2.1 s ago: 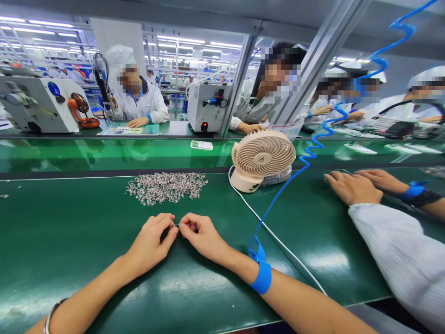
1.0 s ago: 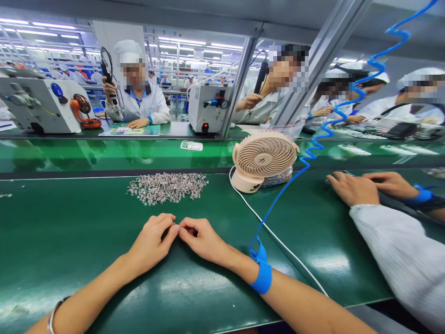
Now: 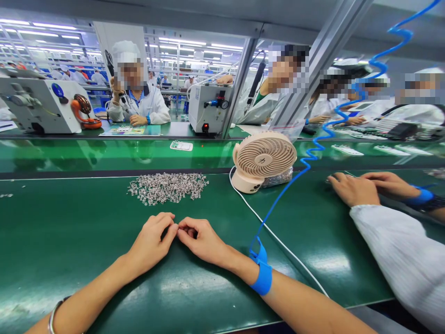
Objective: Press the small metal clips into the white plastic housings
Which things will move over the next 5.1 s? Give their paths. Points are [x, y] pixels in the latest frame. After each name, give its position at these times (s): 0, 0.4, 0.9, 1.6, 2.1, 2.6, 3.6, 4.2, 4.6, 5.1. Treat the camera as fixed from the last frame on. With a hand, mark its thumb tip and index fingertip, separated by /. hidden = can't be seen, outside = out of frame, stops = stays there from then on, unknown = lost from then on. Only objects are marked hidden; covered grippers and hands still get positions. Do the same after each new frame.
left hand: [176, 225]/[176, 231] [175, 224]/[180, 222] [176, 226]/[178, 232] [176, 225]/[178, 232] [176, 224]/[178, 230] [176, 224]/[179, 228] [176, 225]/[181, 224] [178, 228]/[183, 234] [180, 229]/[184, 236] [176, 223]/[182, 232]
right hand: [176, 230]/[177, 238] [177, 229]/[178, 237] [179, 228]/[181, 238] [177, 229]/[179, 239] [178, 229]/[181, 240] [178, 227]/[183, 237] [180, 228]/[187, 240] [181, 225]/[183, 232] [180, 225]/[185, 233] [179, 229]/[183, 243]

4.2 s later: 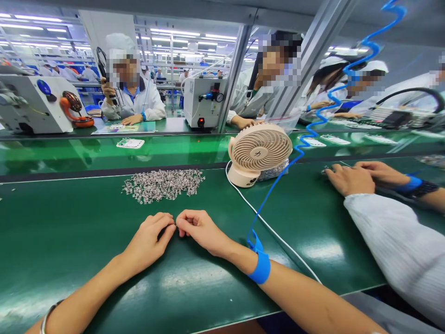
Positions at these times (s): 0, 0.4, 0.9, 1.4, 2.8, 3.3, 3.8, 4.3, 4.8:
right hand: [176, 222]/[179, 230] [175, 223]/[180, 230] [174, 227]/[179, 240] [176, 223]/[181, 236] [178, 225]/[174, 228] [178, 226]/[176, 234] stops

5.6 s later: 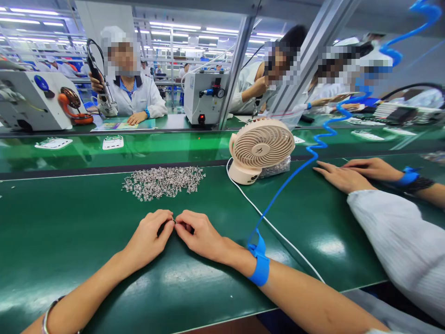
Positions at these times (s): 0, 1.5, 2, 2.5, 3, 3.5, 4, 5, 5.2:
right hand: [177, 224]/[179, 234] [178, 221]/[174, 228] [176, 225]/[177, 234] [176, 224]/[171, 223] [177, 221]/[173, 226] [175, 223]/[176, 232] [175, 224]/[177, 233] [175, 225]/[178, 233] [176, 222]/[176, 229]

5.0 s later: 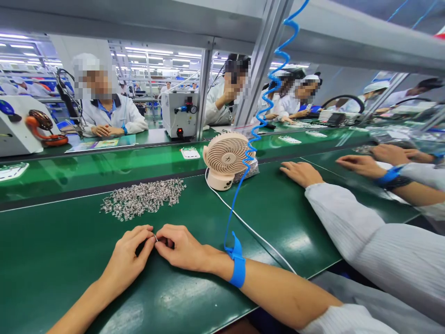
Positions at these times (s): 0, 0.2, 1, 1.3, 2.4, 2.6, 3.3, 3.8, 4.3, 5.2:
left hand: [154, 239]/[156, 241] [154, 239]/[156, 241] [154, 238]/[154, 231] [151, 238]/[148, 217] [154, 242]/[157, 243] stops
right hand: [158, 242]/[161, 251] [159, 239]/[160, 246] [161, 237]/[161, 245] [161, 237]/[163, 246] [163, 204]/[160, 195] [164, 190]/[164, 181] [182, 204]/[179, 195] [186, 200]/[182, 195] [189, 198]/[184, 192] [194, 196]/[192, 198]

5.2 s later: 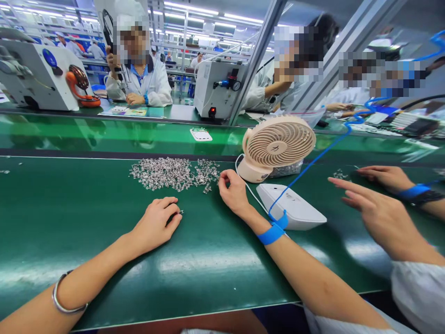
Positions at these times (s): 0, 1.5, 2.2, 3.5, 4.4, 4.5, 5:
white plastic housing: [291, 207] [210, 230] [204, 226] [200, 221] stops
left hand: [179, 213]/[179, 217] [184, 215]/[187, 214] [192, 228]/[198, 216] [205, 250]/[201, 220] [213, 249]/[206, 213] stops
right hand: [222, 178]/[219, 180] [217, 246]/[211, 207] [209, 214]/[206, 222] [215, 208]/[211, 214] [218, 218]/[209, 214] [219, 219]/[209, 216] [218, 216]/[210, 209]

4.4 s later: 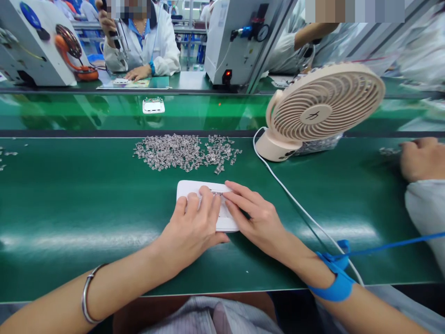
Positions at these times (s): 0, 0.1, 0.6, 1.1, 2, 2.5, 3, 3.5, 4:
white plastic housing: [209, 206] [208, 206] [208, 205] [179, 207] [54, 196] [54, 196] [54, 196] [54, 196] hidden
small metal clip: hidden hidden hidden hidden hidden [216, 173] [216, 173] [212, 172] [204, 184]
left hand: [223, 233]/[216, 196] [224, 233]/[216, 196] [226, 232]/[216, 194] [209, 227]/[185, 197] [173, 192]/[166, 178] [181, 197]/[177, 182] [190, 204]/[189, 185] [192, 206]/[193, 189] [197, 189]/[200, 183]
right hand: [230, 202]/[220, 197] [231, 202]/[220, 198] [230, 199]/[221, 192] [233, 175]/[230, 175] [233, 167]/[227, 160] [222, 169]/[220, 170] [220, 176]/[216, 178] [217, 175]/[213, 171] [213, 182]/[204, 182]

